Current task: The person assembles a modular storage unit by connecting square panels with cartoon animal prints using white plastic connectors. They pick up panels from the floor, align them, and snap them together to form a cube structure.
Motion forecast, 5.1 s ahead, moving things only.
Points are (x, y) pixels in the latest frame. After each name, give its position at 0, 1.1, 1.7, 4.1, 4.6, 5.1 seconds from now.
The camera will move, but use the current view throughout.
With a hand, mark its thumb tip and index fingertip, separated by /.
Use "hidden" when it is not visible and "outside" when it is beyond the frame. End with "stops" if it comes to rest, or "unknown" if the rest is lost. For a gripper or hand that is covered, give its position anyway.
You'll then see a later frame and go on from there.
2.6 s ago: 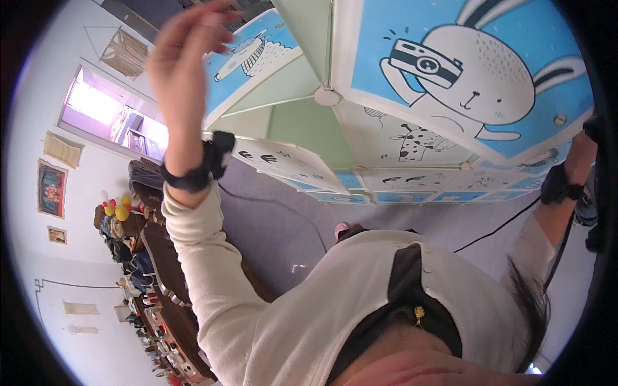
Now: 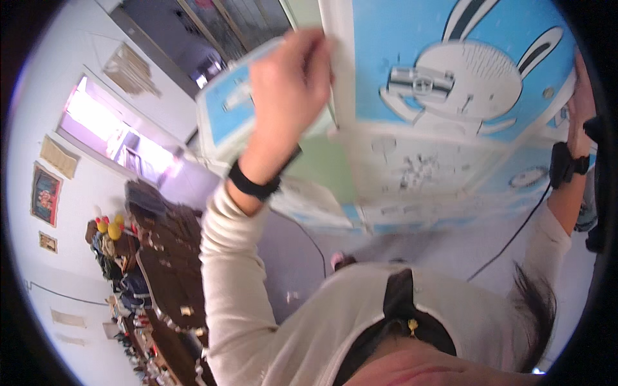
blue rabbit print door panel: (459, 63) (450, 30) (466, 27) hidden hidden (433, 34)

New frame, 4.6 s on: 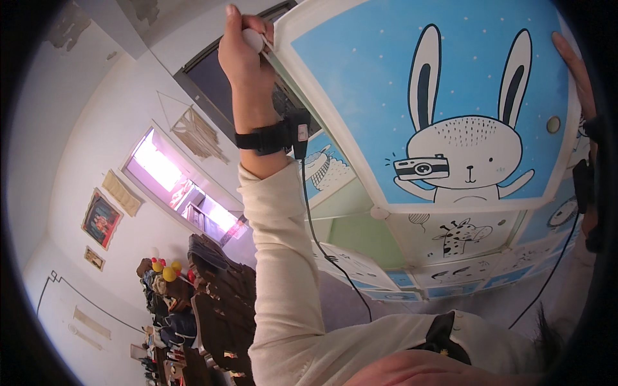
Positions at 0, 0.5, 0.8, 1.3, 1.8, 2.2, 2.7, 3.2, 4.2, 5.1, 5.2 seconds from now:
blue rabbit print door panel: hidden (445, 107) (447, 100) (448, 102) (475, 119) stops
blue llama print panel: (326, 169) (326, 169) (326, 169) (326, 169) (326, 169) (326, 169) (314, 176) (295, 166) (322, 187) (332, 203) (332, 203)
round white plastic connector: (252, 41) (263, 34) (272, 26) (257, 30) (255, 36) hidden hidden hidden hidden hidden hidden
left hand: (220, 13)/(258, 27) (241, 3)/(279, 9) (246, 3)/(276, 14) (226, 19)/(253, 24) (220, 45)/(239, 28) (240, 182)/(242, 176) (286, 196)/(278, 197) (238, 172)/(244, 168) (291, 221)/(300, 198) (329, 255)/(336, 246) (417, 293)/(425, 288)

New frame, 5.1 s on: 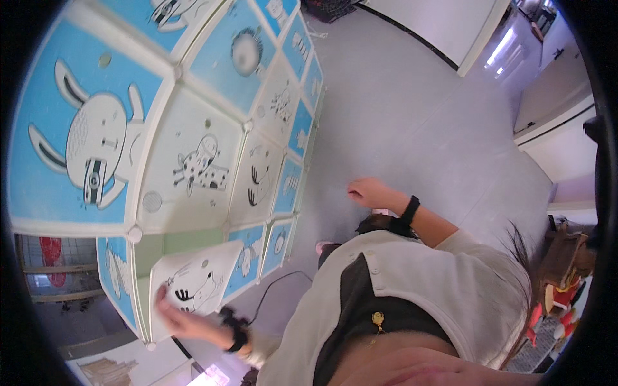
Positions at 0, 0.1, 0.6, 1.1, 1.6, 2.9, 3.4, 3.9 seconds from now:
left hand: (163, 297)/(161, 288) (223, 226)/(225, 218) (394, 106)/(395, 87) (373, 11)/(387, 14) outside (328, 6)/(329, 13) (363, 62)/(363, 69) (244, 270)/(244, 266)
right hand: (350, 195)/(352, 192) (374, 180)/(376, 179) (398, 70)/(371, 75) (373, 10)/(358, 18) outside (321, 3)/(324, 6) (358, 65)/(358, 69) (280, 160)/(280, 162)

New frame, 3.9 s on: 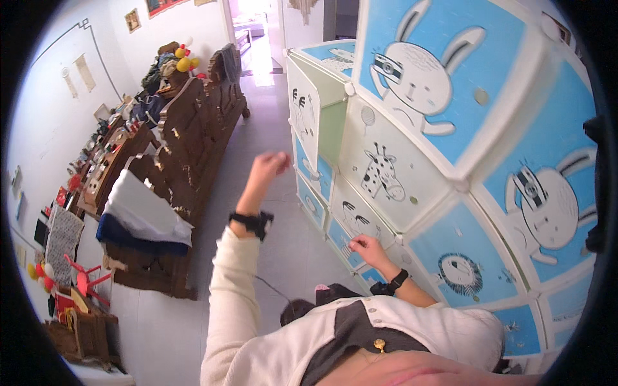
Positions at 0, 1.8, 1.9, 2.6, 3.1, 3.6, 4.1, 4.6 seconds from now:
blue llama print panel: (333, 58) (358, 54) (358, 50) outside hidden outside outside outside
left hand: (283, 155)/(289, 158) (318, 43)/(321, 48) (317, 39)/(321, 44) outside outside outside outside outside
right hand: (351, 244)/(351, 244) (319, 143)/(323, 142) (317, 143)/(321, 142) outside unknown

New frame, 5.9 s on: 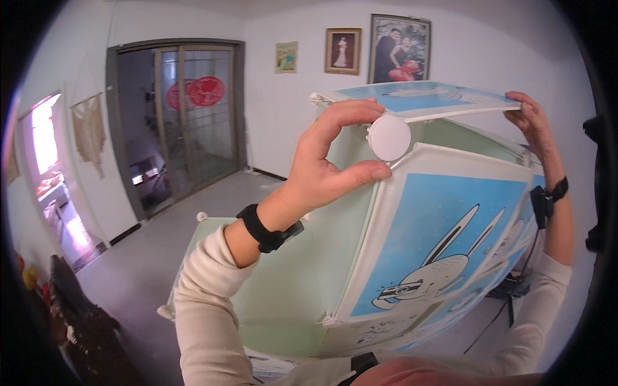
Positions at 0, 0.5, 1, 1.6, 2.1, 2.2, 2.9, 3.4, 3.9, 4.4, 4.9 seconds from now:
blue rabbit print door panel: (439, 241) (439, 241) (439, 241) (439, 241) (439, 241) (439, 241) (439, 241) (439, 241) (439, 241) (439, 241) (425, 247)
blue llama print panel: (425, 98) (447, 103) (451, 105) (443, 104) (381, 97) (380, 95) (411, 102) (419, 112) hidden hidden hidden
left hand: (387, 176)/(380, 112) (381, 130)/(387, 99) (382, 116)/(394, 106) (382, 138)/(391, 112) (394, 147)/(396, 120) (386, 145)/(394, 117) (323, 95)/(332, 94) (313, 95)/(324, 98) (309, 92)/(315, 93) (316, 77)/(332, 81) (298, 62)/(336, 74)
right hand: (524, 102)/(508, 95) (532, 106)/(513, 103) (530, 109)/(512, 105) (531, 112)/(513, 106) (533, 103)/(513, 106) (531, 102)/(513, 105) (530, 103)/(513, 105) (517, 119)/(506, 119) (515, 143)/(503, 140) (554, 200)/(541, 186) (478, 287)/(482, 271)

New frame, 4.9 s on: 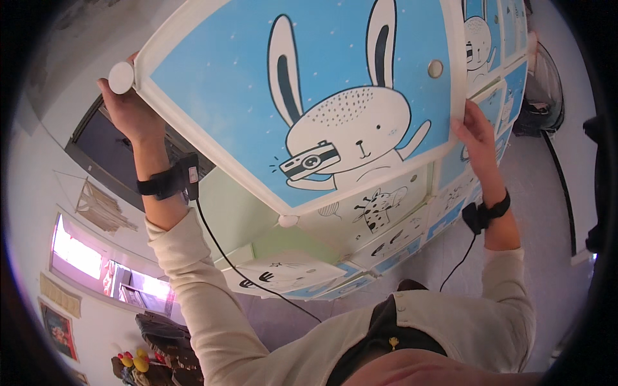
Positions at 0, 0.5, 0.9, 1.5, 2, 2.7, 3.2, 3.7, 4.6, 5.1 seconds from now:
blue rabbit print door panel: (323, 101) (250, 217) (232, 255) (286, 239) (337, 218) (321, 87) (321, 87) (321, 87) (230, 291) (238, 267)
blue llama print panel: hidden (266, 86) (258, 90) (260, 14) outside outside outside (276, 8) (236, 100) (259, 8)
left hand: (99, 85)/(135, 52) (74, 70)/(111, 37) unknown
right hand: (456, 122)/(454, 99) (470, 269)/(458, 249) (333, 177)/(324, 152) outside outside outside outside outside (315, 174)/(310, 145) outside

